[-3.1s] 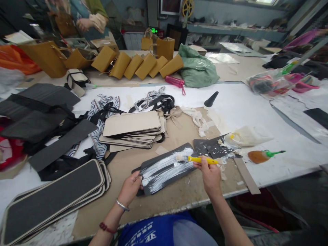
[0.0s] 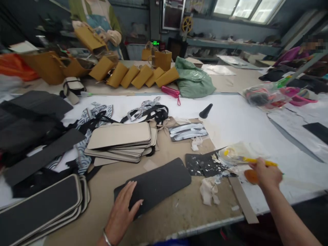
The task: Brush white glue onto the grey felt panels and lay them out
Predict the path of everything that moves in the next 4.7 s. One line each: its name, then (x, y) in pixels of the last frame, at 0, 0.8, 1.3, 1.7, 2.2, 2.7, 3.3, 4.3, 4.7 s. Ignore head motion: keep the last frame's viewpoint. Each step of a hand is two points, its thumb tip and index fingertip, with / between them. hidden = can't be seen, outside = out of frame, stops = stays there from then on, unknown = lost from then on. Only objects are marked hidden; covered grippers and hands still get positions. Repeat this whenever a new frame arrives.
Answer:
yellow-handled glue brush: (235, 160) (145, 190) (168, 179) (197, 170) (161, 204) (162, 208) (163, 214) (148, 214) (146, 196)
left hand: (139, 199)/(137, 182) (126, 222)/(131, 210) (125, 219)/(131, 210) (126, 219)/(131, 210) (125, 218)/(130, 212) (123, 217)/(129, 212) (118, 217)/(127, 209) (129, 203)/(126, 207) (130, 202)/(128, 201)

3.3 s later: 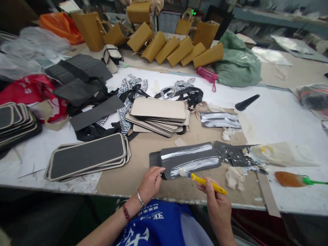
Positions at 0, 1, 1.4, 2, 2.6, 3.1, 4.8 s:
yellow-handled glue brush: (202, 182) (188, 179) (190, 164) (235, 154) (205, 173) (185, 168) (310, 163)
grey felt panel: (190, 161) (191, 160) (191, 160) (190, 162) (191, 161) (189, 162) (221, 120)
left hand: (160, 174)/(166, 170) (168, 167)/(164, 169) (168, 166)/(165, 165) (168, 167)/(165, 169) (167, 167)/(164, 168) (166, 168)/(164, 170) (210, 110)/(205, 110)
right hand: (209, 183)/(206, 180) (198, 181)/(194, 178) (196, 163)/(193, 162) (239, 152)/(235, 154) (210, 171)/(206, 170) (195, 167)/(192, 166) (313, 164)/(305, 163)

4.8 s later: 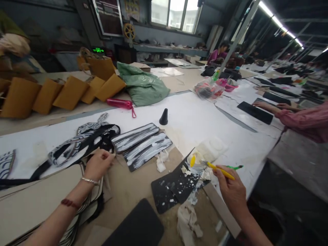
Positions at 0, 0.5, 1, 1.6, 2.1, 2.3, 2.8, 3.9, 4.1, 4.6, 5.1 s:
yellow-handled glue brush: (217, 169) (198, 169) (177, 237) outside (163, 215) (164, 224) outside outside outside outside outside
grey felt panel: (137, 227) (137, 227) (137, 227) (137, 227) (137, 227) (137, 227) (137, 227) (137, 227) (137, 227) (135, 238) (132, 244)
left hand: (114, 160)/(108, 164) outside outside outside outside outside outside outside outside outside outside
right hand: (218, 172)/(216, 169) (197, 165)/(199, 168) (172, 241)/(175, 233) outside (162, 216)/(167, 209) (164, 226)/(168, 216) outside/(176, 240) unknown

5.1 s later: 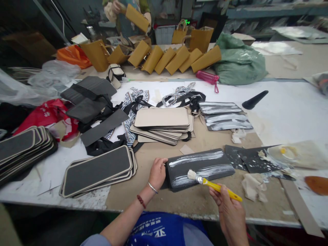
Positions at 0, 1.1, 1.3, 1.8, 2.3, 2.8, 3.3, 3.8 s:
yellow-handled glue brush: (214, 186) (200, 179) (193, 169) (251, 165) (211, 182) (202, 185) (189, 171) (252, 165)
left hand: (162, 165)/(168, 161) (170, 173)/(169, 176) (170, 174)/(169, 176) (171, 174)/(171, 176) (171, 174)/(171, 175) stops
right hand: (221, 186)/(217, 186) (208, 179)/(203, 177) (201, 168)/(198, 167) (259, 162)/(249, 164) (215, 185)/(211, 180) (203, 187)/(199, 182) (196, 171)/(193, 169) (257, 162)/(251, 163)

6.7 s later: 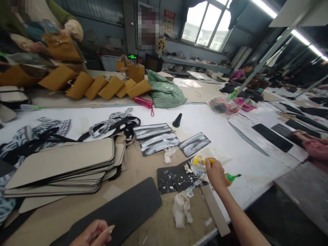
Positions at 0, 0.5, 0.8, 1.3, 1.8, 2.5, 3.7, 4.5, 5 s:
yellow-handled glue brush: (206, 161) (209, 164) (179, 180) (91, 228) (121, 208) (144, 215) (141, 220) (135, 227) (136, 228)
left hand: (120, 218)/(114, 228) outside outside outside outside outside outside/(68, 227) (55, 243)/(77, 222) (53, 241)/(70, 235)

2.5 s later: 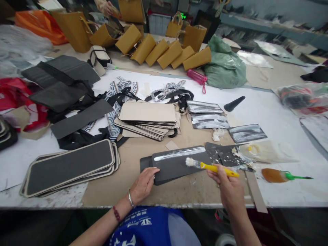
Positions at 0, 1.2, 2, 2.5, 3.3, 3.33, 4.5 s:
yellow-handled glue brush: (212, 168) (209, 170) (200, 173) stops
left hand: (153, 177)/(160, 172) (145, 164)/(151, 155) (149, 160)/(158, 154) (151, 158)/(157, 159) (158, 170)/(159, 166) stops
right hand: (218, 167)/(213, 166) (215, 169)/(212, 169) (206, 171)/(203, 172) (207, 172)/(203, 173) (206, 172)/(203, 174) stops

